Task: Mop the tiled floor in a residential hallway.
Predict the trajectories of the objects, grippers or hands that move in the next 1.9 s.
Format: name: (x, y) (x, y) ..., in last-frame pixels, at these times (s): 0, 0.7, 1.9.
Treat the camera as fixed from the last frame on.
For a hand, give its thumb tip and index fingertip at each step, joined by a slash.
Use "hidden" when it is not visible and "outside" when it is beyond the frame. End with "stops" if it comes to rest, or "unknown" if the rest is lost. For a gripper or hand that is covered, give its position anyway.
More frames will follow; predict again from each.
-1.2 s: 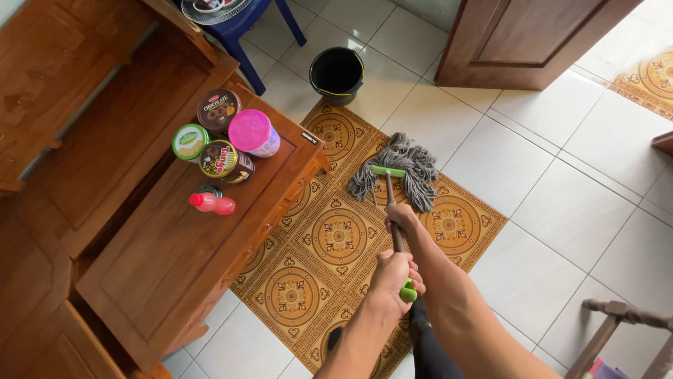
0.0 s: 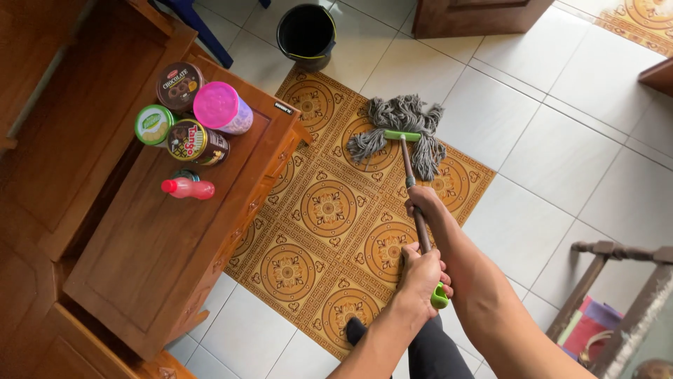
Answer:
string mop with green fittings: (407, 163) (433, 205) (469, 200)
left hand: (437, 253)/(432, 246) (460, 288)/(455, 289) (466, 306)/(462, 288)
right hand: (411, 190)/(410, 194) (427, 217)/(431, 217) (449, 221)/(449, 226)

